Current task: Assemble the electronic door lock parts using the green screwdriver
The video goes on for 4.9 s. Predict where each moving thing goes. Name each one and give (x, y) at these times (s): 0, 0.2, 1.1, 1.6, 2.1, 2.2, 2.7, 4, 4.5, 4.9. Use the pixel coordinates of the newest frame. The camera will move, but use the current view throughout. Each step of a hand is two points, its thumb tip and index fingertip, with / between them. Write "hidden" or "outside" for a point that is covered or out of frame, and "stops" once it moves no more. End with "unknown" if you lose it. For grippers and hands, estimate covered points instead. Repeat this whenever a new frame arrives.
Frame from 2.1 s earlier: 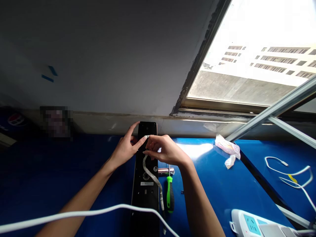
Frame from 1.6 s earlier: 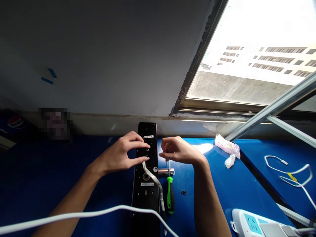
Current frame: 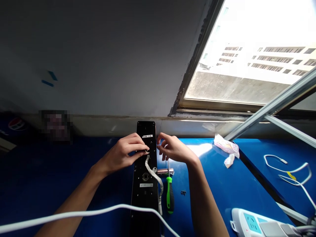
left hand: (146, 152)/(151, 152) (146, 152)/(151, 151) (146, 152)/(152, 151) (146, 152)/(150, 152) (144, 143)/(146, 131) (143, 140)/(142, 124) (145, 138)/(136, 124) (143, 179)/(148, 181) (147, 176)/(150, 181) (146, 176)/(150, 181)
right hand: (159, 149)/(159, 146) (158, 144)/(159, 142) (151, 148)/(159, 137) (159, 146)/(158, 139) (153, 140)/(159, 138) (152, 141)/(160, 137) (150, 142)/(161, 138) (155, 172)/(158, 167) (154, 173)/(158, 166) (154, 167)/(161, 166)

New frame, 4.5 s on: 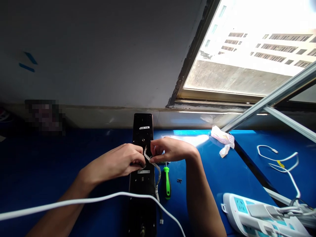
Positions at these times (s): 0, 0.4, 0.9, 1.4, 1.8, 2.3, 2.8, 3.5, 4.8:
green and black screwdriver: (167, 173) (167, 173) (167, 174) (186, 157) (196, 148) (216, 165) (209, 168) (206, 167) (212, 170)
left hand: (144, 166)/(147, 171) (142, 167)/(146, 171) (160, 172)/(161, 173) (167, 176)/(168, 175) (166, 177)/(164, 178) (170, 176)/(168, 184) (173, 184)/(177, 184) (173, 181)/(171, 185) (174, 182)/(178, 181)
right hand: (150, 163)/(155, 157) (151, 159)/(158, 157) (164, 175)/(169, 169) (183, 157)/(184, 153) (194, 142)/(206, 136) (206, 151)/(216, 145) (198, 155)/(208, 152) (195, 154)/(206, 152) (201, 155)/(211, 154)

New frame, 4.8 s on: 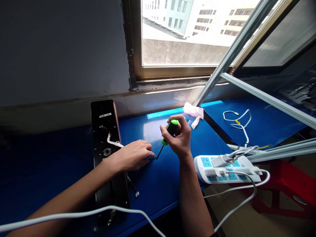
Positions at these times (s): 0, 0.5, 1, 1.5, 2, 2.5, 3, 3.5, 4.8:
green and black screwdriver: (166, 138) (166, 138) (166, 137) (163, 139) (162, 134) (162, 132) (164, 133) (154, 125) (94, 116)
small black screw: hidden hidden hidden hidden hidden hidden (151, 155) (135, 152) (89, 148)
left hand: (148, 161)/(152, 160) (148, 160)/(150, 161) (148, 164)/(151, 164) (145, 164)/(144, 166) (146, 165)/(145, 166) (147, 162)/(148, 162) (148, 160)/(145, 163) (143, 157)/(145, 152) (103, 150)/(105, 152)
right hand: (160, 128)/(168, 125) (160, 128)/(169, 125) (160, 129)/(169, 125) (156, 129)/(165, 126) (156, 124)/(165, 120) (156, 121)/(166, 118) (157, 121)/(167, 118) (147, 111)/(160, 108) (85, 102)/(96, 93)

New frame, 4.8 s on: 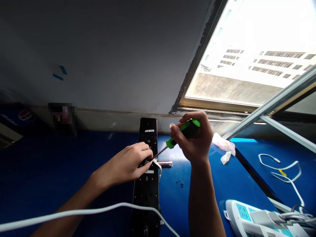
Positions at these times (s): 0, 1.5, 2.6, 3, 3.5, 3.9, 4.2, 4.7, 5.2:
green and black screwdriver: (175, 140) (166, 121) (165, 126) (164, 129) (168, 131) (164, 130) (163, 130) stops
small black screw: (152, 159) (156, 134) (153, 137) (156, 141) (158, 143) (157, 142) (156, 142) (150, 142) (153, 142)
left hand: (150, 162)/(151, 164) (151, 145)/(151, 132) (152, 147)/(152, 134) (153, 147)/(153, 135) stops
right hand: (170, 128)/(182, 125) (162, 129)/(171, 105) (178, 123)/(173, 104) (172, 124)/(166, 107) (168, 127)/(169, 114) (163, 126)/(164, 112) (160, 128)/(161, 113) (166, 128)/(167, 111) (166, 131)/(162, 109)

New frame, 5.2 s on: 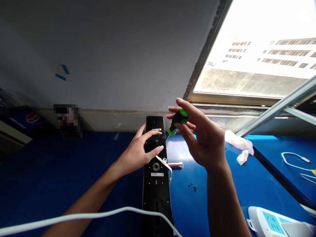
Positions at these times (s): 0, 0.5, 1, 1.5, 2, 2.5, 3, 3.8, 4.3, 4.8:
green and black screwdriver: (174, 127) (186, 127) (196, 159) (200, 141) (197, 132) (193, 131) (192, 135) (187, 144) (181, 143) (182, 143)
small black screw: hidden hidden (198, 189) (183, 172) (168, 157) (164, 159) (166, 160) (174, 165) (171, 164) (170, 162)
left hand: (163, 147)/(163, 135) (164, 149)/(163, 132) (181, 177)/(184, 173) (167, 173)/(175, 165) (168, 160)/(168, 161) (166, 161)/(164, 162) (166, 163)/(164, 165) (162, 169)/(164, 160) (161, 171)/(161, 163) (161, 166)/(161, 157)
right hand: (179, 127)/(174, 101) (186, 126)/(192, 103) (190, 158)/(189, 145) (200, 132)/(205, 116) (200, 122)/(211, 107) (196, 121)/(207, 105) (192, 130)/(206, 103) (183, 147)/(190, 123) (175, 148)/(176, 126) (180, 141)/(177, 122)

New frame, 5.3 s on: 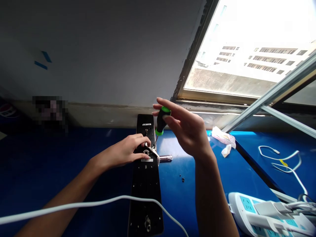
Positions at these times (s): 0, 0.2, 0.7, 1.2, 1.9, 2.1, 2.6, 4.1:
green and black screwdriver: (160, 128) (162, 127) (164, 131) (167, 132) (161, 137) (163, 136) (209, 162) (222, 177)
black door lock panel with handle and cable: (146, 158) (146, 158) (146, 162) (146, 163) (146, 163) (146, 163) (148, 162) (151, 162)
left hand: (151, 156)/(151, 148) (151, 157)/(150, 149) (151, 162)/(152, 153) (150, 162)/(153, 152) (151, 161)/(152, 154) (150, 162)/(152, 153) (175, 178)/(176, 172) (168, 187)/(173, 182)
right hand: (165, 120)/(156, 101) (164, 121)/(159, 103) (167, 124)/(164, 104) (166, 130)/(164, 109) (158, 140)/(151, 122) (160, 138)/(156, 119) (203, 160)/(219, 144) (224, 167)/(263, 158)

